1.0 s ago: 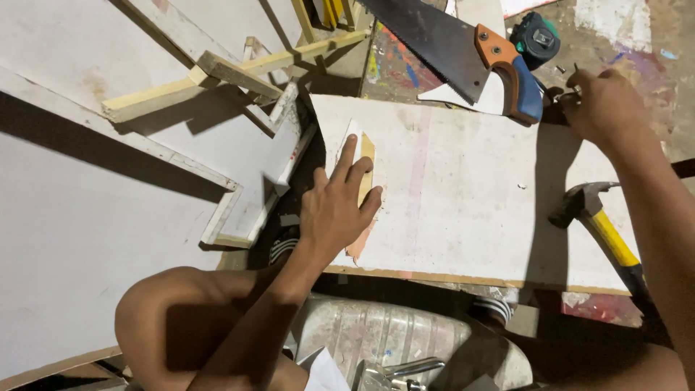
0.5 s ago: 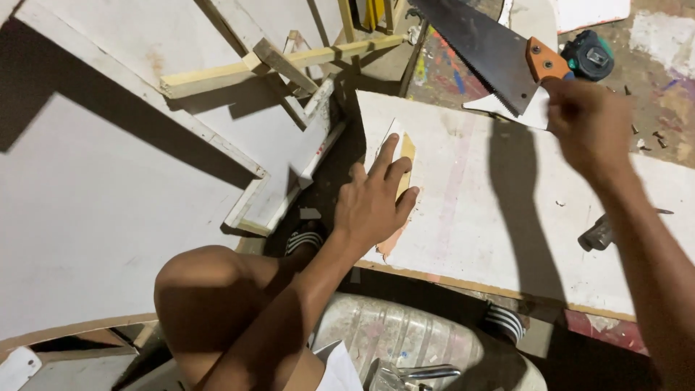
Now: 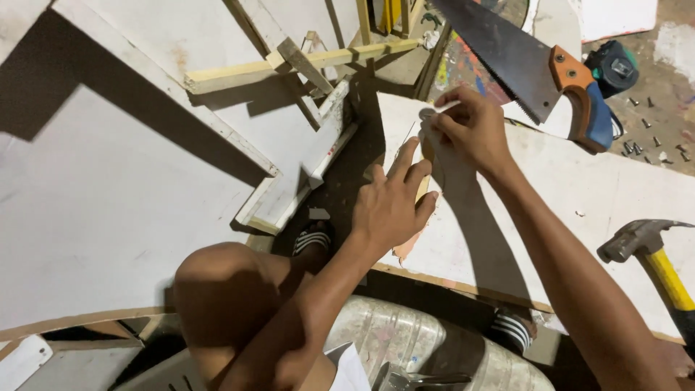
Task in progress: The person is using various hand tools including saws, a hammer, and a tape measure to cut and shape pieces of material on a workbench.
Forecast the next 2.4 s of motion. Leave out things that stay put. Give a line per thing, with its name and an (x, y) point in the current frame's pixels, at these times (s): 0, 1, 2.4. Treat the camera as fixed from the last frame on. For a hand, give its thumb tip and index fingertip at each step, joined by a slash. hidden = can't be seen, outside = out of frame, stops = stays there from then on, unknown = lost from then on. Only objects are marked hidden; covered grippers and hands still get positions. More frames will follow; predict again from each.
small gray metal piece: (430, 116) (416, 129) (416, 126)
left hand: (433, 195)/(423, 170) (432, 198)/(422, 168) (437, 196)/(417, 149)
right hand: (435, 120)/(434, 106) (427, 130)/(423, 127) (427, 128)/(426, 130)

